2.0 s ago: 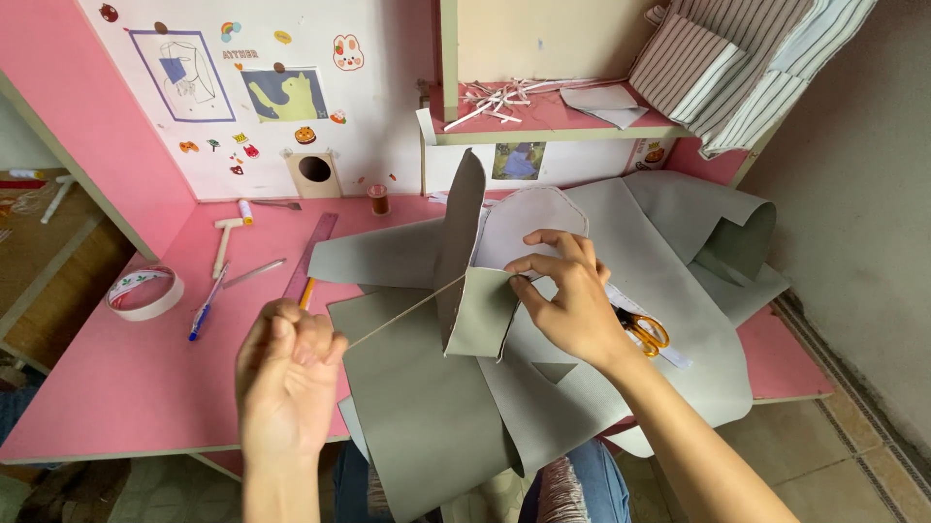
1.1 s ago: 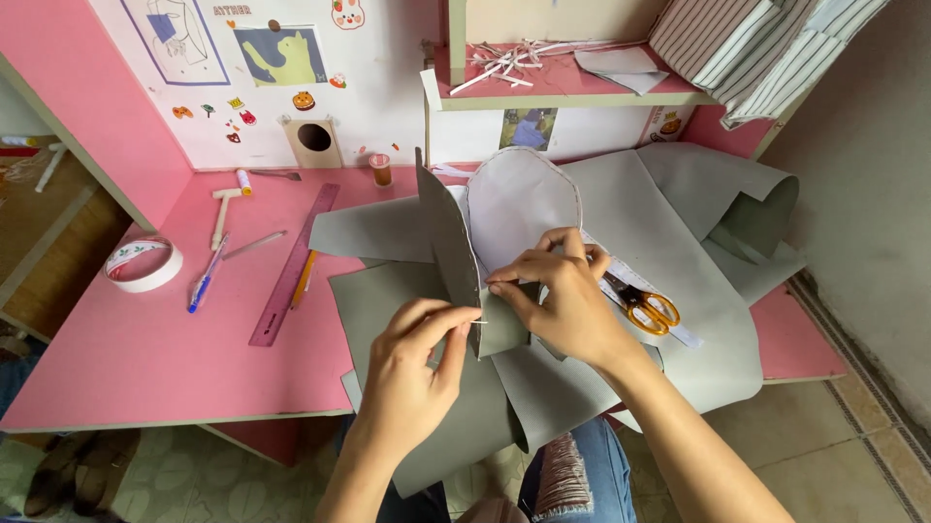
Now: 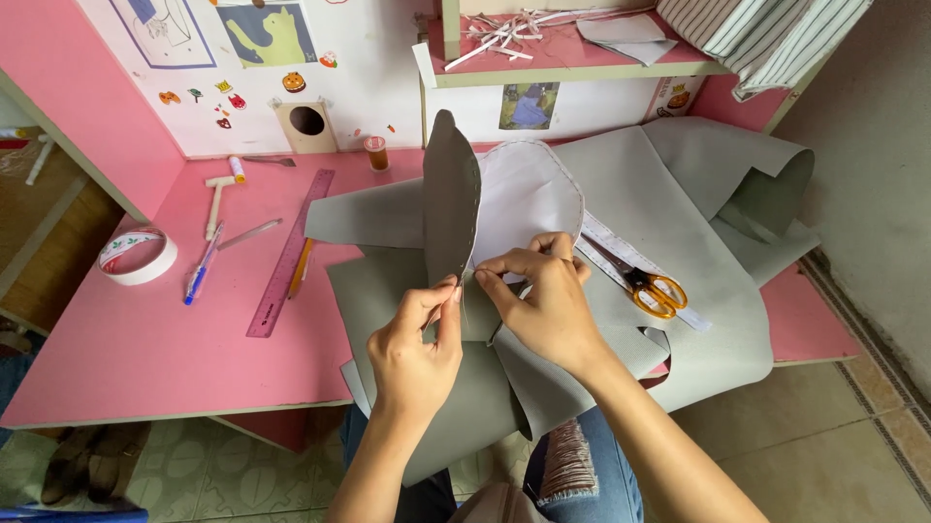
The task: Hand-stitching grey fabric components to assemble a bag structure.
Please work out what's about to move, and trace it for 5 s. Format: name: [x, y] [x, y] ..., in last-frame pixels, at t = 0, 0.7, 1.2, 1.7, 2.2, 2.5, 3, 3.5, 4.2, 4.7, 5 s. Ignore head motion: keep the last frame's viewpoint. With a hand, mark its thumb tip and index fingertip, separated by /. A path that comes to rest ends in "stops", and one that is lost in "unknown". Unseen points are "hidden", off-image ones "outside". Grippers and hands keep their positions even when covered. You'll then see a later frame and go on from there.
grey fabric bag with white lining: [492, 240] [489, 236] [494, 251] [490, 257] [473, 254] [480, 239] [522, 310] [511, 295] [529, 296] stops
sewing needle with thread: [460, 283] [461, 287] [446, 312] [438, 322] hidden hidden hidden [604, 234] [553, 226] [496, 219] [495, 222]
left hand: [450, 293]/[450, 293] [457, 290]/[455, 292] [433, 321]/[434, 327] [428, 335]/[431, 330] [410, 326]/[407, 295] [410, 288]/[408, 326] [427, 305]/[430, 318] [405, 273]/[418, 292] [548, 230]/[551, 217] [493, 221]/[498, 223] [485, 215]/[488, 207]
right hand: [481, 279]/[475, 281] [471, 292]/[465, 295] [464, 308]/[464, 309] [457, 312]/[447, 325] [432, 301]/[427, 309] [463, 286]/[454, 300] [526, 271]/[509, 276] [607, 227]/[589, 243] [554, 223]/[541, 231] [579, 220]/[549, 198] [500, 242]/[484, 232]

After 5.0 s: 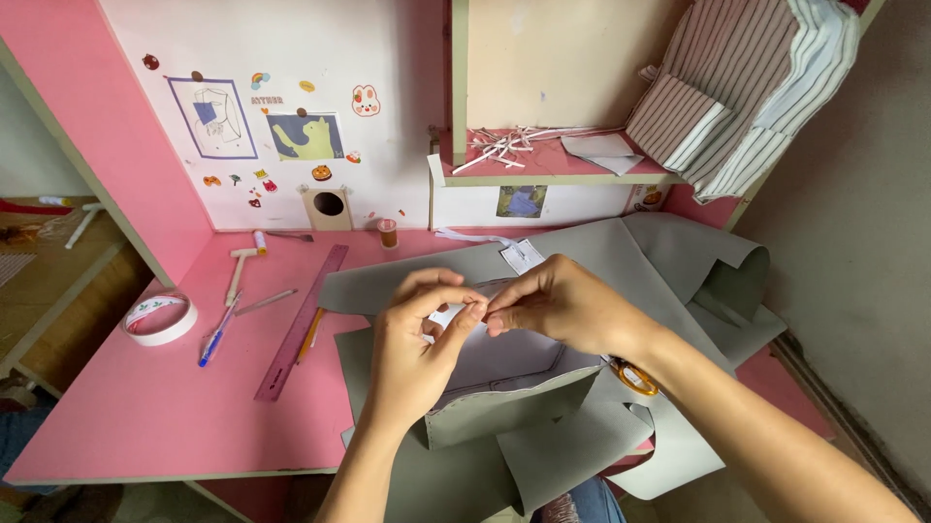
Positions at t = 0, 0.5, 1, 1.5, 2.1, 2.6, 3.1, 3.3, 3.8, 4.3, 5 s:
grey fabric bag with white lining: [509, 370] [501, 365] [516, 386] [516, 392] [512, 388] [511, 388] [509, 395] [508, 395] [507, 398] [503, 396] [512, 392]
sewing needle with thread: [486, 308] [526, 324] [446, 371] [429, 366] [435, 362] [435, 362] [427, 361] stops
left hand: [478, 303]/[480, 296] [427, 398]/[438, 344] [422, 372]/[430, 354] [415, 370]/[425, 359] [415, 369]/[424, 359] [414, 371]/[423, 356] [420, 369]/[419, 356] [418, 365]/[417, 358] [416, 366]/[417, 359] [414, 367]/[416, 359] [407, 362]/[412, 350]
right hand: [490, 324]/[477, 315] [536, 328]/[530, 341] [461, 376]/[469, 399] [447, 371]/[428, 381] [454, 370]/[430, 381] [448, 371]/[432, 364] [440, 370]/[423, 362] [439, 370]/[419, 363] [437, 370]/[420, 363] [436, 366]/[419, 363] [444, 365]/[450, 388]

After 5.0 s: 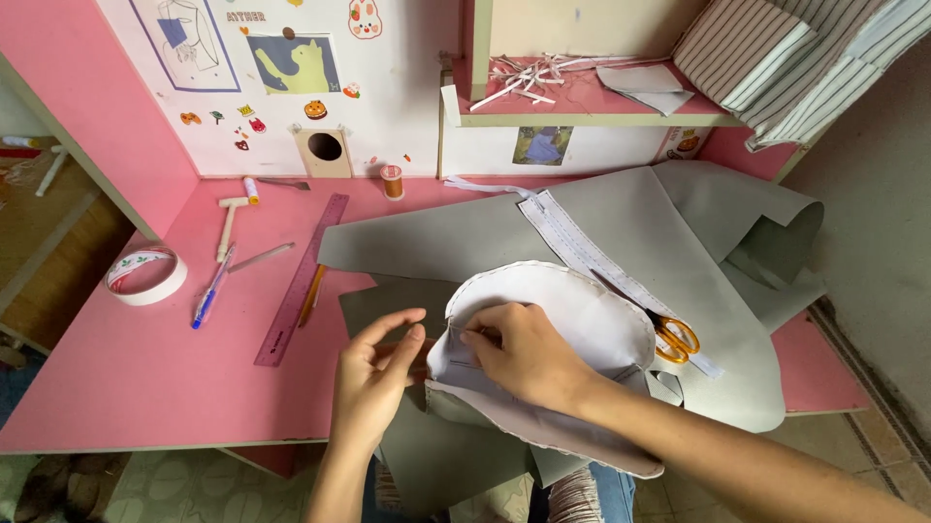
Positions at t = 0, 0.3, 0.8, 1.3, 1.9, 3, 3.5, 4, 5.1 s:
grey fabric bag with white lining: [545, 366] [548, 368] [539, 392] [534, 380] [554, 354] [592, 370] [592, 366] [593, 378] [586, 383]
sewing needle with thread: [446, 327] [448, 327] hidden hidden [293, 296] [470, 334] [495, 311] [502, 333] [490, 336]
left hand: [424, 330]/[429, 315] [447, 335]/[445, 322] [403, 321]/[411, 326] [416, 319]/[426, 323] [299, 307]/[304, 312] [458, 340]/[465, 339] [489, 317]/[494, 308] [490, 339]/[475, 321] [477, 338]/[478, 336]
right hand: [468, 333]/[475, 360] [459, 329]/[462, 358] [458, 334]/[448, 317] [451, 338]/[432, 330] [472, 323]/[454, 308] [502, 357]/[492, 347] [500, 332]/[488, 306] [515, 334]/[503, 349] [508, 335]/[488, 347]

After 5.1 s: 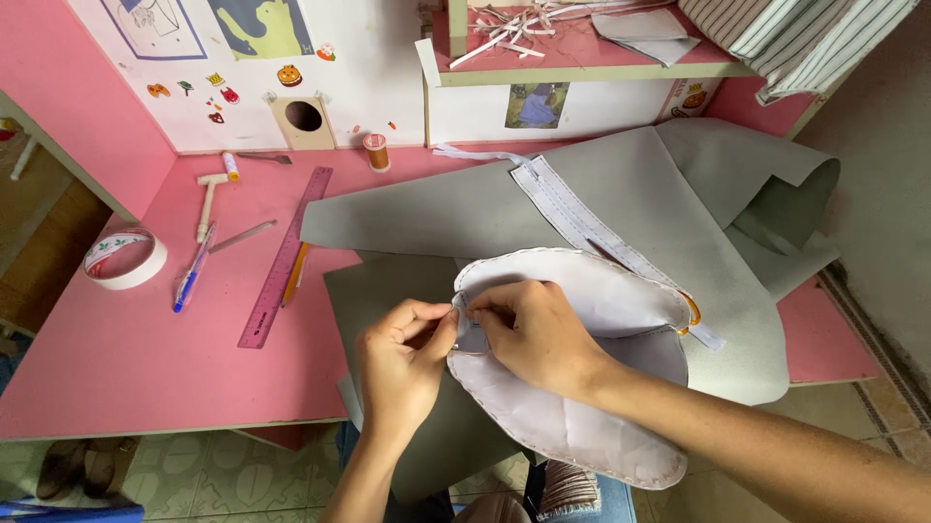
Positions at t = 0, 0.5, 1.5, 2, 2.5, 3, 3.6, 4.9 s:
grey fabric bag with white lining: [570, 363] [581, 354] [561, 359] [629, 354] [688, 371] [737, 416] [748, 419] [734, 391]
sewing needle with thread: [468, 315] [470, 316] [399, 294] [511, 315] [611, 334] [705, 368] [720, 378] [693, 360]
left hand: [453, 318]/[456, 316] [457, 318]/[459, 313] [391, 296]/[406, 291] [502, 326]/[498, 296] [600, 347]/[596, 290] [681, 374]/[704, 314] [682, 387]/[728, 335] [665, 357]/[681, 357]
right hand: [487, 314]/[467, 327] [504, 315]/[491, 340] [446, 385]/[459, 369] [564, 364]/[556, 339] [681, 385]/[660, 340] [709, 400]/[738, 397] [705, 413]/[716, 371] [677, 403]/[672, 353]

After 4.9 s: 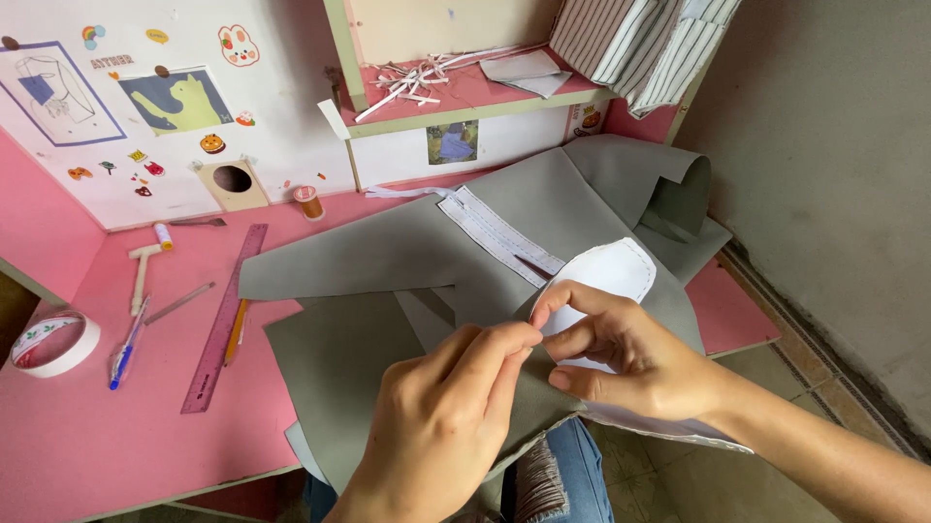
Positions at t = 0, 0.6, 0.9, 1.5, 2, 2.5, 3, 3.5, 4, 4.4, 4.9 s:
grey fabric bag with white lining: [596, 363] [553, 362] [548, 363] [546, 367] [544, 370] [542, 367] [547, 374] [557, 388] [556, 386] [553, 386] [545, 389]
sewing needle with thread: [538, 340] [463, 325] [458, 323] [455, 333] [453, 333] [455, 337] [457, 337] [458, 341] [462, 344] [467, 350] [435, 331]
left hand: [519, 342]/[527, 339] [444, 333]/[449, 326] [433, 333]/[439, 327] [431, 334]/[438, 332] [437, 341]/[439, 336] [440, 338]/[444, 345] [438, 344]/[447, 335] [438, 346]/[447, 341] [442, 349]/[451, 346] [444, 349]/[456, 350] [410, 335]/[423, 331]
right hand: [548, 381]/[538, 340] [501, 345]/[488, 331] [488, 358]/[477, 329] [482, 361]/[473, 335] [478, 366]/[469, 334] [469, 368]/[463, 335] [479, 351]/[463, 354] [479, 381]/[465, 348] [483, 380]/[470, 346] [467, 384]/[451, 368] [468, 367]/[445, 339]

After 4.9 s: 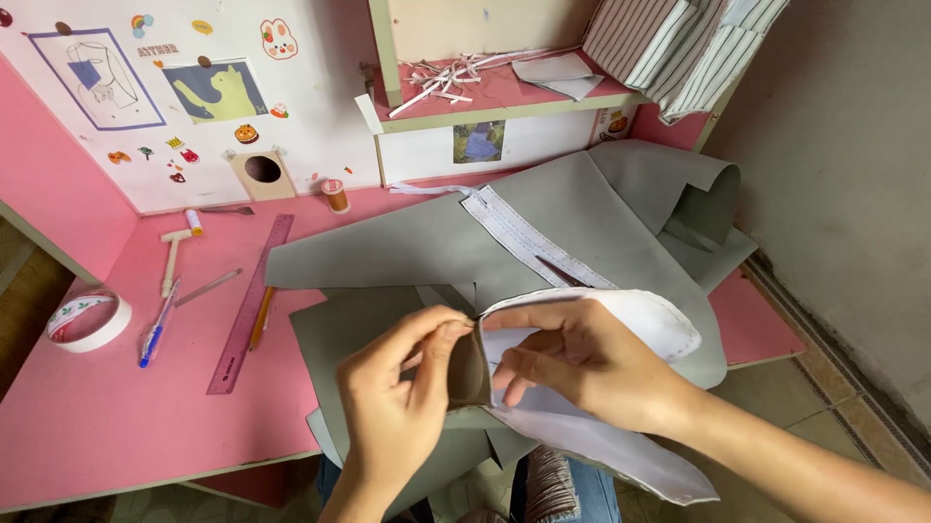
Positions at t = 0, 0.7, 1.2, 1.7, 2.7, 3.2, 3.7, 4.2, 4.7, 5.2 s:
grey fabric bag with white lining: [579, 386] [518, 361] [501, 349] [500, 349] [501, 353] [503, 357] [504, 356] [503, 361] stops
sewing needle with thread: [474, 323] hidden hidden hidden [451, 337] [410, 314] [477, 367] [410, 335] stops
left hand: [450, 326]/[462, 322] [391, 305]/[402, 309] [407, 310]/[413, 313] [404, 332]/[391, 327] [388, 337]/[388, 338] [397, 333]/[399, 339] [393, 335]/[397, 343] [394, 340]/[402, 340] stops
right hand: [503, 360]/[479, 332] [422, 334]/[418, 321] [419, 328]/[418, 313] [425, 326]/[421, 329] [466, 337]/[461, 355] [419, 318]/[426, 329] [483, 360]/[492, 375] [417, 338]/[418, 361] [417, 334]/[415, 358] [422, 330]/[418, 357]

